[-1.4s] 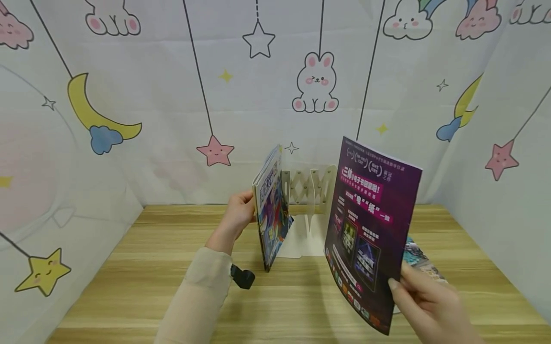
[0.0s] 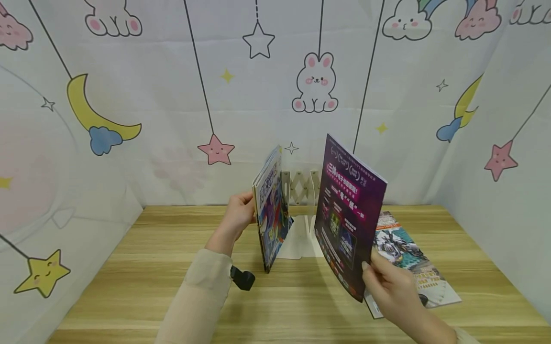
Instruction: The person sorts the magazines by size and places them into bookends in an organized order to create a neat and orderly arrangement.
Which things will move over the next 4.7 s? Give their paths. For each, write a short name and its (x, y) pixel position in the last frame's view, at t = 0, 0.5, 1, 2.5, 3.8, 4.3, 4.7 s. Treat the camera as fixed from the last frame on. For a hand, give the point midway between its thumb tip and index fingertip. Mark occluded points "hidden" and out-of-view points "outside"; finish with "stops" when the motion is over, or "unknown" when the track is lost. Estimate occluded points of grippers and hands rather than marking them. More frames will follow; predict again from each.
magazine with purple back cover: (348, 217) (341, 212) (336, 209) (329, 204) (322, 207) (320, 208) (316, 208)
right hand: (357, 252) (348, 246) (341, 243) (330, 236) (322, 236) (317, 237) (312, 236)

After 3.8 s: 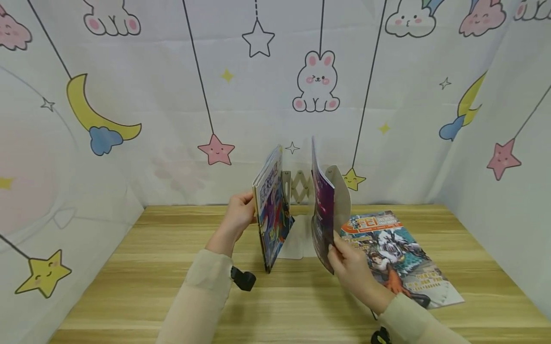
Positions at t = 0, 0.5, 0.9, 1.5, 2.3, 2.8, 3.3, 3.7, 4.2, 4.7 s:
right hand: (324, 237) (319, 238) (313, 237) (313, 238) (313, 241) (314, 243) (320, 245) (326, 249) (335, 252) (342, 258)

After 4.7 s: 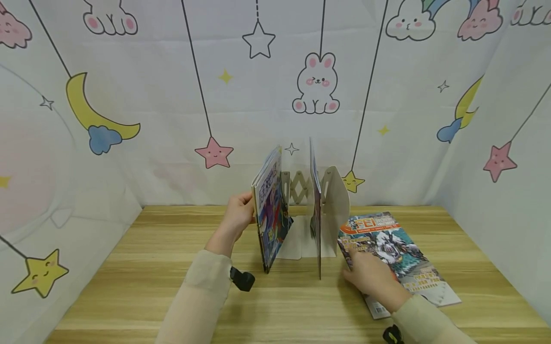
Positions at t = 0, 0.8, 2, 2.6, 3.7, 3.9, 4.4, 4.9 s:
right hand: (340, 258) (350, 273) (350, 269) (354, 266) (357, 264) stops

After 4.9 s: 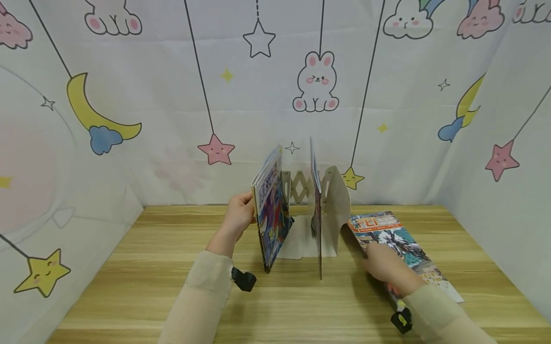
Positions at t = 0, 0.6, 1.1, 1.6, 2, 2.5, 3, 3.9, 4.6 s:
magazine with illustrated orange-titled front and purple back: (402, 255) (403, 254) (401, 253) (399, 253) (395, 252) (389, 250) (380, 248) (376, 241) (376, 235)
right hand: (359, 261) (371, 256) (375, 258) (379, 257) (374, 258) (373, 250) (371, 248) (371, 247) (377, 242)

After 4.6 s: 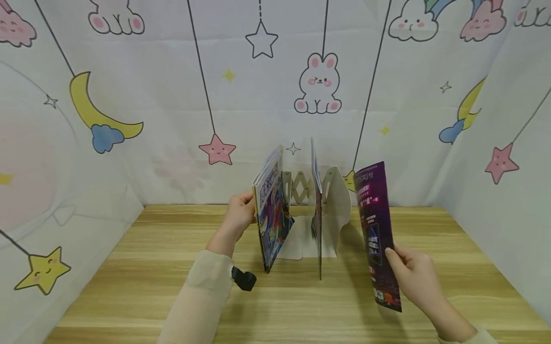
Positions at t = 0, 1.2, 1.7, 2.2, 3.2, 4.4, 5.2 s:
magazine with illustrated orange-titled front and purple back: (377, 236) (380, 223) (381, 221) (385, 224) (387, 231) (369, 228) (358, 222)
right hand: (378, 243) (390, 237) (392, 240) (396, 246) (399, 257) (385, 258) (371, 253)

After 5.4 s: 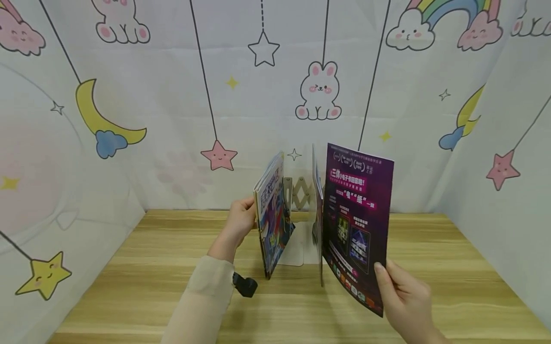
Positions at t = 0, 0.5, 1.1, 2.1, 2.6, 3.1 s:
magazine with illustrated orange-titled front and purple back: (356, 226) (349, 225) (342, 223) (331, 214) (328, 219) (327, 219)
right hand: (369, 257) (362, 254) (352, 252) (334, 239) (332, 247) (327, 246)

